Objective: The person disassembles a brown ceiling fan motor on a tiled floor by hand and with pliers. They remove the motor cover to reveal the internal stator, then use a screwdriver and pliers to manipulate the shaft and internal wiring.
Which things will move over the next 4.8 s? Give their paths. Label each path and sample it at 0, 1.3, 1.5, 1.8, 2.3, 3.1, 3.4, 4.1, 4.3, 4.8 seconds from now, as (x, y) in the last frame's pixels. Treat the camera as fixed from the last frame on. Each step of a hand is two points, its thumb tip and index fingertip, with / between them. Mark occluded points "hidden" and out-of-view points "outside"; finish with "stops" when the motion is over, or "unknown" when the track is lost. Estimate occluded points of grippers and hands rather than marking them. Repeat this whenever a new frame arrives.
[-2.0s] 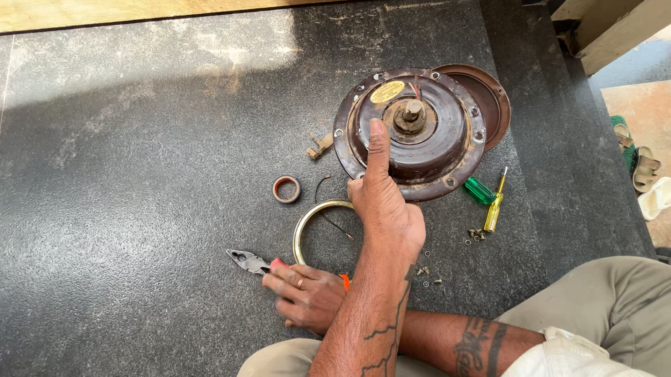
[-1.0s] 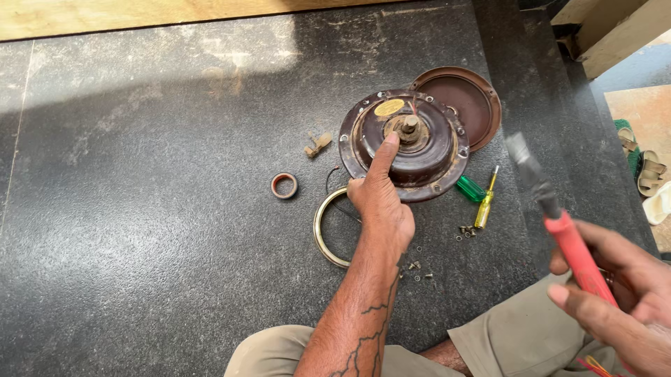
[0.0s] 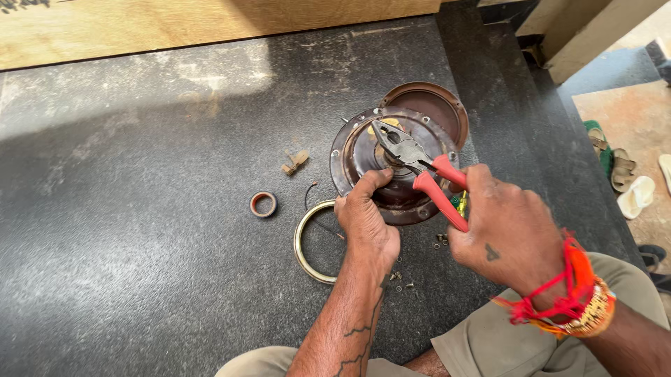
red-handled pliers: (428, 171) (460, 174) (537, 136) (444, 186) (448, 183) (443, 216) (627, 178) (445, 204) (531, 161) (494, 150)
left hand: (385, 175)/(383, 167) (388, 176)/(368, 172) (390, 175)/(367, 171) (384, 176)/(370, 169) (385, 176)/(373, 165) (382, 176)/(374, 163) (385, 176)/(373, 163) (390, 181)/(385, 171) (383, 175)/(370, 169) (370, 173)/(367, 166)
right hand: (457, 207)/(462, 166) (494, 228)/(504, 187) (519, 193)/(510, 174) (454, 211)/(458, 218) (443, 249)/(431, 238) (445, 266)/(463, 276) (539, 241)/(513, 233) (451, 244)/(466, 250) (493, 236)/(499, 251) (476, 228)/(479, 245)

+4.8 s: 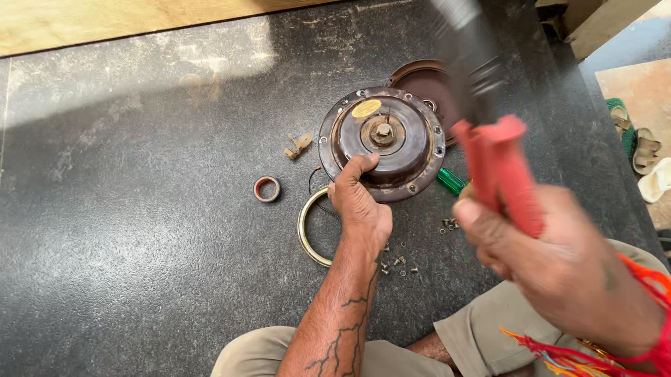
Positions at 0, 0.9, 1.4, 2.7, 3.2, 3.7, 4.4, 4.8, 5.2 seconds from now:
red-handled pliers: (489, 131) (453, 165) (456, 152) (357, 285) (331, 307) (350, 305) stops
brown motor cover with gold label: (382, 142) (377, 147) (391, 92) (261, 152) (226, 213) (236, 243) stops
copper-wound stator with shaft: hidden hidden hidden (373, 163) (373, 163) (373, 163) (362, 171) (374, 180) (394, 202)
left hand: (369, 158)/(366, 151) (369, 161)/(361, 153) (358, 146)/(359, 118) (262, 193)/(253, 176) (235, 246)/(230, 232) (309, 199)/(267, 178) (353, 197)/(329, 189) (337, 166)/(351, 184) (324, 163)/(400, 154)
right hand: (471, 213)/(476, 230) (451, 221)/(470, 242) (447, 230)/(462, 245) (382, 305)/(353, 262) (356, 328)/(327, 287) (376, 209)/(390, 196) (367, 169)/(365, 165) (381, 163)/(382, 158) (410, 179)/(406, 174)

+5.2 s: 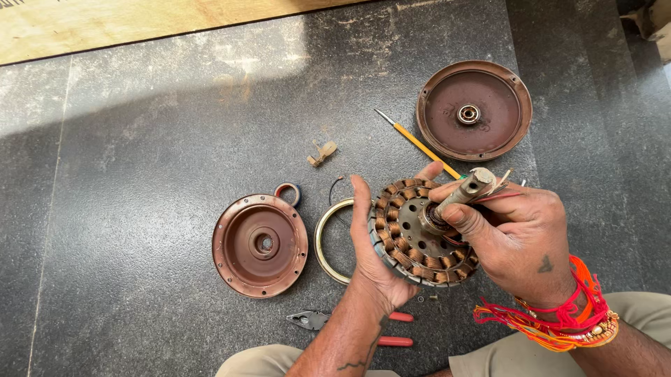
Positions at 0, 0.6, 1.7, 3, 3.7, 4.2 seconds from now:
copper-wound stator with shaft: (424, 230) (393, 218) (408, 224) (410, 219) (397, 222) (389, 220)
left hand: (348, 179)/(440, 170) (327, 178)/(392, 134) (393, 209)/(404, 149) (439, 223)/(410, 157) (376, 197)/(367, 162) (348, 183)/(372, 165)
right hand: (443, 209)/(441, 200) (466, 232)/(463, 195) (396, 304)/(398, 249) (434, 249)/(435, 246) (468, 196)/(473, 190) (457, 191)/(447, 191)

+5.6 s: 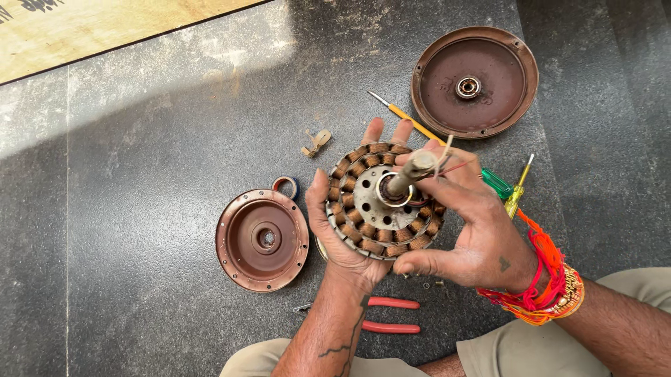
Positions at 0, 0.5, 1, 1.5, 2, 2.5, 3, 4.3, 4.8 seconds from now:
copper-wound stator with shaft: (385, 200) (386, 208) (394, 189) (388, 190) (389, 188) stops
left hand: (316, 170)/(378, 124) (313, 189)/(376, 121) (323, 172)/(382, 121) (322, 177)/(370, 129) (328, 177)/(372, 127) (329, 176)/(375, 127) (328, 176)/(374, 125) (337, 167)/(375, 131) (347, 166)/(376, 132)
right hand: (399, 276)/(400, 176) (401, 290)/(404, 194) (410, 266)/(432, 191) (409, 262)/(419, 197) (415, 255)/(414, 185) (412, 254)/(415, 189) (410, 254)/(448, 157) (417, 238)/(417, 149) (419, 236)/(415, 172)

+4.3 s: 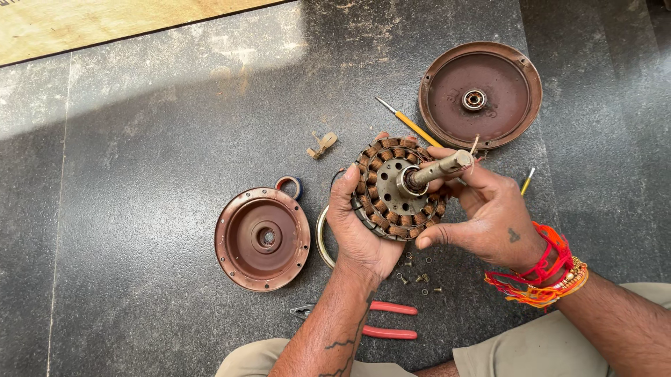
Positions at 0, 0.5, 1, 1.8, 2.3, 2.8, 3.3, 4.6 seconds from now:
copper-wound stator with shaft: (399, 188) (400, 189) (401, 188) (378, 190) (379, 195) (368, 184) (370, 181) (370, 176)
long green-handled screwdriver: hidden hidden hidden (455, 160) (425, 173) (454, 136) (438, 160) (418, 168)
left hand: (351, 168)/(387, 136) (360, 168)/(387, 138) (359, 168)/(388, 141) (356, 167)/(354, 150) (350, 166)/(353, 158) (375, 167)/(340, 142) (384, 172)/(352, 137) (361, 160)/(346, 136)
right hand: (424, 242)/(426, 156) (425, 240)/(423, 178) (425, 238)/(444, 209) (469, 192)/(479, 170) (433, 208)/(447, 180) (456, 159)/(468, 149) (445, 192)/(452, 166) (444, 244)/(462, 231)

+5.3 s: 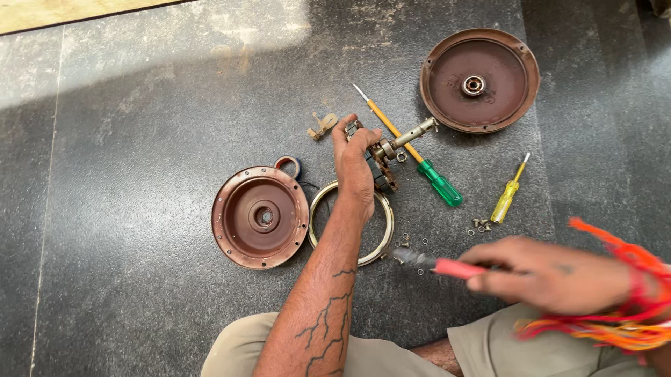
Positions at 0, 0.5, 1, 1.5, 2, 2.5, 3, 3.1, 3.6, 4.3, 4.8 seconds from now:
red-handled pliers: (446, 267) (431, 195) (427, 193) (420, 197) (419, 195) (419, 192) (423, 191) (462, 160) (465, 162) (531, 138) (514, 145)
copper-wound stator with shaft: (375, 157) (377, 159) (384, 161) (386, 164) (386, 161) (383, 160) (376, 160) (374, 160) (378, 163) (345, 156) (365, 165)
left hand: (374, 134)/(354, 114) (371, 139)/(358, 120) (383, 137)/(372, 119) (383, 140)/(376, 136) (384, 140)/(379, 133) (380, 141)/(381, 122) (373, 139)/(370, 99) (366, 142)/(366, 103) (372, 143)/(373, 114) (306, 134)/(320, 135) (348, 136)/(351, 131)
right hand: (475, 284)/(469, 283) (434, 227)/(444, 234) (426, 220)/(430, 229) (413, 223)/(409, 211) (412, 222)/(411, 207) (410, 223)/(406, 215) (416, 221)/(412, 204) (434, 200)/(428, 186) (439, 193)/(443, 166) (500, 165)/(499, 154) (481, 178)/(481, 158)

